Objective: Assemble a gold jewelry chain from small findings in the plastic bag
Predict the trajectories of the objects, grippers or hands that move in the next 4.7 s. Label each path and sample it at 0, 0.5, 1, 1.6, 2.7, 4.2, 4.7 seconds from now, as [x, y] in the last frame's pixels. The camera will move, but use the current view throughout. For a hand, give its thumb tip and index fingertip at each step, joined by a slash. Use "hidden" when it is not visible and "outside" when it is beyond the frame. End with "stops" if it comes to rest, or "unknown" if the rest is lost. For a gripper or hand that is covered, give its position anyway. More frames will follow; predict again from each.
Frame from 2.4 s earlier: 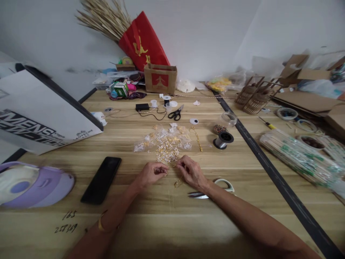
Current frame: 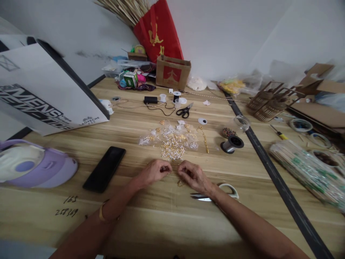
left hand: [169, 173]/[171, 173] [167, 171]/[171, 172] [171, 170]/[177, 164] [175, 174]/[177, 172] [174, 180]/[180, 167] [170, 175]/[171, 177] [167, 177]/[167, 178]
right hand: [180, 172]/[180, 175] [180, 171]/[180, 173] [180, 173]/[180, 175] [179, 174]/[179, 176] [178, 178]/[178, 181] [182, 168]/[184, 170] [184, 165]/[186, 168]

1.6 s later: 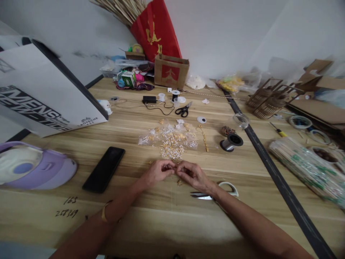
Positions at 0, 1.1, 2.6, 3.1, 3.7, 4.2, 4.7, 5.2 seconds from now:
left hand: [175, 173]/[176, 171] [174, 179]/[179, 166] [169, 174]/[171, 176] [166, 177]/[167, 178] [169, 172]/[169, 175] [177, 161]/[179, 160] [179, 162]/[180, 164] [177, 163]/[178, 167]
right hand: [178, 174]/[179, 176] [177, 177]/[177, 180] [181, 167]/[183, 169] [183, 165]/[185, 167] [185, 161]/[186, 164] [185, 160]/[185, 163] [184, 161]/[185, 164] [184, 163]/[183, 165]

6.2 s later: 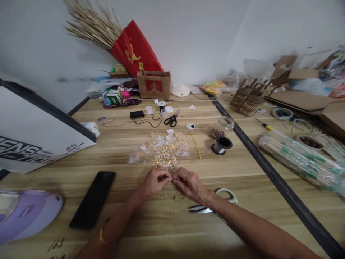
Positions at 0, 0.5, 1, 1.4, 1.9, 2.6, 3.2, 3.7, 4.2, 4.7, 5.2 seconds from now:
left hand: [171, 178]/[171, 182] [168, 175]/[169, 178] [168, 169]/[170, 171] [168, 168]/[168, 172] [167, 166]/[168, 169] [165, 166]/[166, 166] [164, 166]/[166, 167] [164, 166]/[166, 166] [166, 166]/[166, 164] [167, 167]/[165, 165] [170, 172]/[169, 170]

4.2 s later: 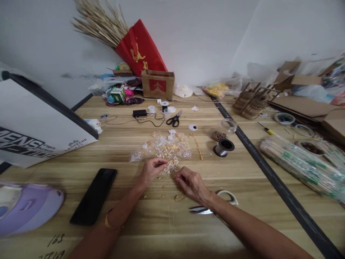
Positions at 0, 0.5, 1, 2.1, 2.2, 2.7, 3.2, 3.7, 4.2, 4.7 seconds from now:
left hand: [168, 166]/[168, 163] [169, 166]/[167, 164] [172, 172]/[171, 169] [175, 177]/[174, 175] stops

